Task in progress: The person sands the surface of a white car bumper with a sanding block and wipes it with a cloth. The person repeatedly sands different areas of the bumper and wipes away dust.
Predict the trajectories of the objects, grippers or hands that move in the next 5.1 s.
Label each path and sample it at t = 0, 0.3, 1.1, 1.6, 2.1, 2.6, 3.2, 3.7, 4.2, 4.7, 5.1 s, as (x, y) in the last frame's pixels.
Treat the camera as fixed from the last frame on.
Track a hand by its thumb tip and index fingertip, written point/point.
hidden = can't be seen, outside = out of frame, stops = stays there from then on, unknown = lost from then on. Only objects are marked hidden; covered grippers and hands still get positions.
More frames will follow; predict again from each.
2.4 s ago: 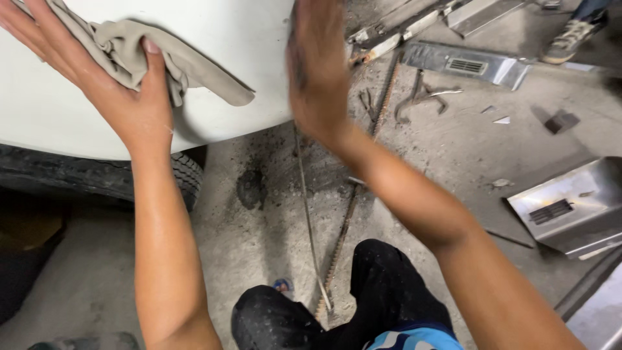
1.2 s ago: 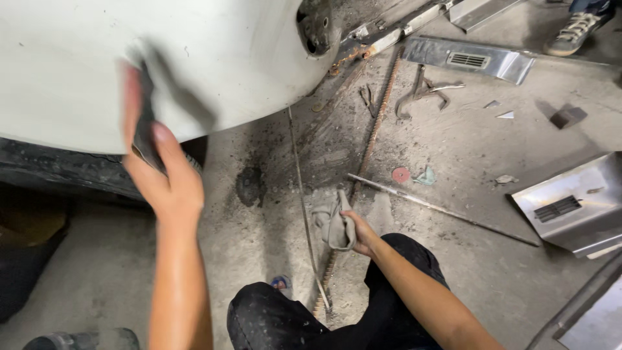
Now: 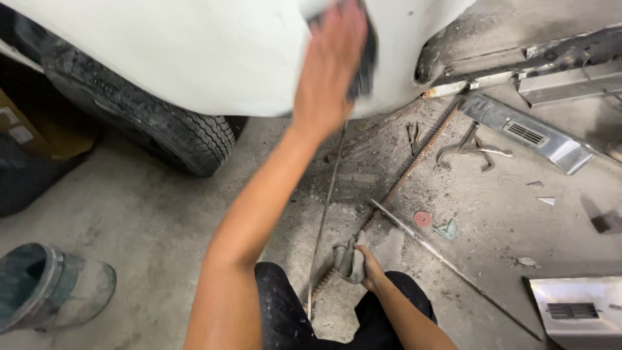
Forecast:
grey wiping cloth: (349, 262) (348, 262) (351, 269) (355, 275) (369, 260) (392, 241) (392, 249) (402, 259) (404, 262) (406, 253) (414, 256)
dark sanding block: (356, 49) (351, 44) (340, 83) (332, 46) hidden hidden (323, 87) (311, 42) (306, 30) (302, 18) (298, 8)
left hand: (333, 75)/(350, 28) (344, 82)/(349, 29) (331, 85)/(330, 40) (334, 71)/(335, 34) (309, 32)/outside (329, 52)/(274, 11) (346, 90)/(308, 37) (330, 73)/(288, 19) (337, 80)/(296, 34) (332, 83)/(302, 36) (334, 78)/(302, 27)
right hand: (356, 249)/(346, 254) (356, 251)/(346, 256) (356, 253)/(346, 260) (359, 252)/(350, 260) (372, 244)/(362, 250) (401, 226)/(389, 229) (400, 232)/(389, 234) (409, 236)/(395, 239) (410, 247)/(397, 250) (413, 234)/(401, 238) (419, 238)/(407, 243)

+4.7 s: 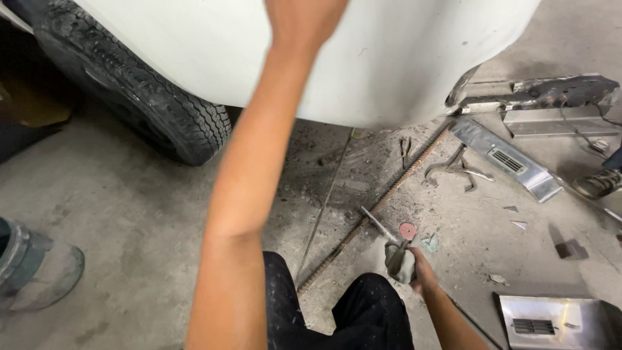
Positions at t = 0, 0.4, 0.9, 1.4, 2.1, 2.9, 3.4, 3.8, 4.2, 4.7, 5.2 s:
grey wiping cloth: (399, 262) (406, 265) (406, 272) (406, 271) (417, 285) (410, 282) (415, 288) (415, 280) (409, 272) (393, 276) (402, 172)
dark sanding block: (370, 14) (369, 2) (386, 1) (400, 68) (382, 61) (364, 54) (385, 18) (416, 27) (425, 62) (435, 99) (383, 115)
left hand: (382, 88)/(371, 34) (385, 83)/(372, 24) (399, 76)/(384, 17) (402, 74)/(387, 25) (369, 66)/(359, 20) (372, 95)/(369, 33) (391, 72)/(390, 11) (406, 80)/(411, 18) (406, 104)/(427, 56) (419, 113)/(453, 71) (383, 137)/(401, 106)
right hand: (409, 244)/(396, 247) (414, 249)/(401, 252) (416, 255)/(401, 257) (416, 252)/(403, 257) (426, 265)/(413, 267) (420, 263)/(407, 265) (423, 267)/(408, 267) (423, 262)/(409, 262) (416, 256)/(404, 257) (403, 265)/(398, 265) (421, 176)/(410, 167)

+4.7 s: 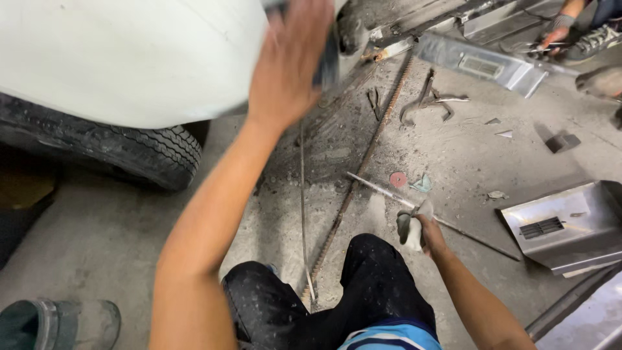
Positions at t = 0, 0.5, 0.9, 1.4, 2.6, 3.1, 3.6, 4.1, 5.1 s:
grey wiping cloth: (411, 228) (365, 125) (265, 152) (253, 245) (250, 256) (250, 258) (248, 256) (244, 257) (249, 246)
dark sanding block: (319, 47) (273, 89) (244, 217) (293, 185) (322, 118) (318, 127) (320, 128) (349, 124) (336, 121)
left hand: (314, 69)/(318, 8) (289, 110)/(288, 72) (227, 224)/(238, 213) (241, 230)/(253, 243) (238, 239)/(245, 249) (242, 239)/(247, 247) (240, 238)/(244, 248) (240, 238)/(245, 248) (241, 232)/(244, 243)
right hand: (417, 215)/(413, 216) (384, 123)/(374, 116) (269, 153)/(276, 143) (297, 184)/(287, 177) (322, 119)/(336, 98) (327, 117)/(342, 99) (333, 118)/(345, 100) (352, 118)/(350, 99) (338, 117)/(358, 98)

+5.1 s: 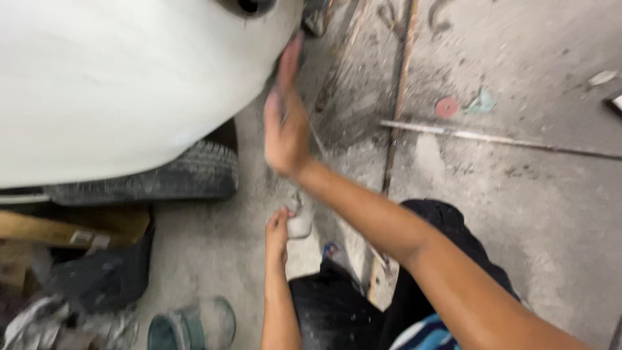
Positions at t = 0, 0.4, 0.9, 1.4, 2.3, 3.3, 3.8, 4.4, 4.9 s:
dark sanding block: (282, 89) (297, 70) (369, 92) (299, 63) (315, 58) (331, 46) (316, 45) (306, 73) (293, 71)
right hand: (280, 83)/(296, 39) (293, 52)/(301, 14) (361, 96)/(361, 82) (288, 58)/(282, 75) (301, 50)/(296, 56) (315, 37)/(309, 39) (301, 48)/(291, 51) (297, 59)/(285, 66) (294, 39)/(275, 60)

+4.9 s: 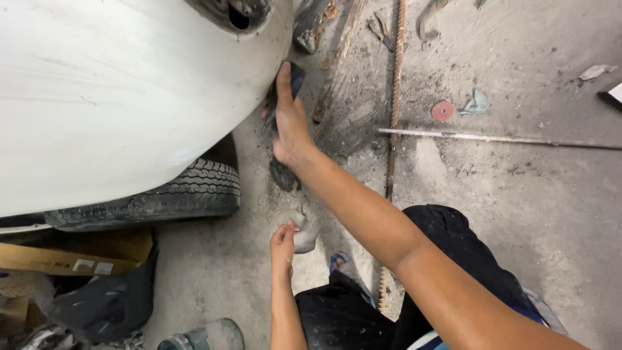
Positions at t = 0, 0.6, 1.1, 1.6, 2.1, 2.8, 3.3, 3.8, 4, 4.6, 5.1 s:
grey wiping cloth: (302, 233) (303, 231) (120, 117) (186, 100) outside (121, 128) outside outside outside outside outside
dark sanding block: (287, 89) (306, 51) (394, 158) (403, 173) (398, 176) outside outside outside outside outside (91, 37)
left hand: (290, 222)/(298, 231) (289, 223)/(285, 218) (199, 159)/(178, 145) (208, 126)/(213, 108) (51, 52)/(33, 3) (157, 144)/(153, 144) (21, 198)/outside (91, 168)/outside (90, 171)/outside (95, 175)/outside (93, 170)/outside
right hand: (287, 59)/(268, 79) (293, 46)/(293, 52) (396, 146)/(390, 135) (404, 159)/(387, 151) (404, 165)/(393, 156) outside (108, 38)/outside outside outside outside (157, 38)/outside

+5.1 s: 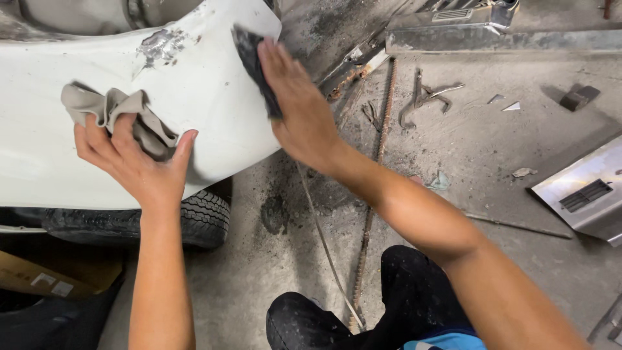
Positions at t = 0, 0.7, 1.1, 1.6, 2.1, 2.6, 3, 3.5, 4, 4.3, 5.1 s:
grey wiping cloth: (121, 115) (111, 120) (118, 112) (120, 121) (121, 136) (114, 123) (108, 139) (122, 131) (117, 129) (120, 117) (122, 119)
dark sanding block: (256, 68) (259, 55) (270, 33) (250, 23) (246, 53) (236, 54) (237, 93) (245, 61) (225, 94) (220, 87) (250, 103)
left hand: (187, 143)/(126, 116) (190, 138)/(124, 111) (192, 144)/(122, 118) (195, 148)/(132, 129) (196, 150)/(129, 131) (193, 156)/(130, 136) (197, 152)/(135, 134) (186, 155)/(122, 137) (201, 145)/(140, 123) (201, 145)/(140, 121) (205, 141)/(147, 117)
right hand: (279, 78)/(271, 25) (284, 80)/(279, 23) (284, 55)/(270, 14) (276, 57)/(254, 12) (263, 84)/(246, 41) (252, 82)/(239, 42) (253, 86)/(227, 48) (255, 79)/(232, 45) (247, 102)/(220, 66) (247, 101)/(230, 63) (254, 88)/(235, 59)

